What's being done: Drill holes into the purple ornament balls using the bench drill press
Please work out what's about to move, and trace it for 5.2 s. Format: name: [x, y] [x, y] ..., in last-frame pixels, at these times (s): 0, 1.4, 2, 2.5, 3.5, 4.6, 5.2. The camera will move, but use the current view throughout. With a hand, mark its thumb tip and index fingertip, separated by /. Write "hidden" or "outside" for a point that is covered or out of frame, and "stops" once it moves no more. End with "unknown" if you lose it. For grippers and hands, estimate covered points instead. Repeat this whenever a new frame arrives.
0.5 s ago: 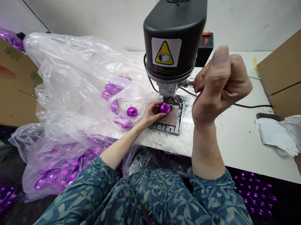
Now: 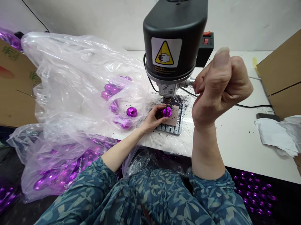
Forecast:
shiny purple ornament ball: [167, 112] [167, 112] [175, 164] hidden hidden hidden hidden
shiny purple ornament ball: [132, 112] [132, 112] [132, 112] [131, 111] [164, 108] [166, 111] [167, 111]
metal drill press feed lever: [193, 83] [192, 92] [188, 85] [187, 84] [194, 83] [193, 87] [192, 91]
left hand: [168, 119]/[165, 107] [169, 117]/[165, 107] [171, 173]/[176, 175] [136, 113]/[135, 106] [164, 112]/[161, 103] [169, 117]/[165, 107] [169, 117]/[165, 107]
right hand: [218, 55]/[208, 90] [189, 109]/[195, 123] [227, 43]/[211, 78] [229, 32]/[208, 81] [223, 44]/[211, 87] [197, 98]/[199, 118] [187, 109]/[194, 124]

